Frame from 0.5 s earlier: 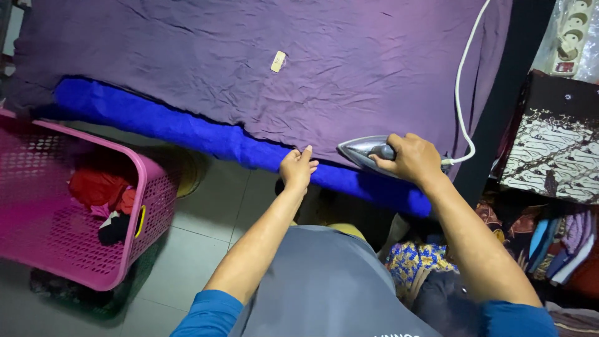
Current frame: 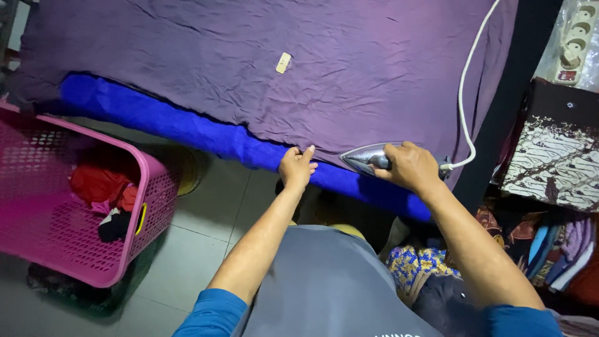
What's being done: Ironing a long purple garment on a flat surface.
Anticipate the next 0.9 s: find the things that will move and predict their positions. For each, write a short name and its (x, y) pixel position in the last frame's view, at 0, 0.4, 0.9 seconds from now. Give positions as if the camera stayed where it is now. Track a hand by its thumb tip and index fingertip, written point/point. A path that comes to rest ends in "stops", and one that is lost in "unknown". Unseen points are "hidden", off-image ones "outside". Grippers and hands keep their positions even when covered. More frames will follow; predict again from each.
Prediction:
silver clothes iron with white cord: (380, 162) (373, 134) (362, 156)
right hand: (372, 169)/(389, 156) (359, 132)/(383, 128) (354, 162)/(373, 150)

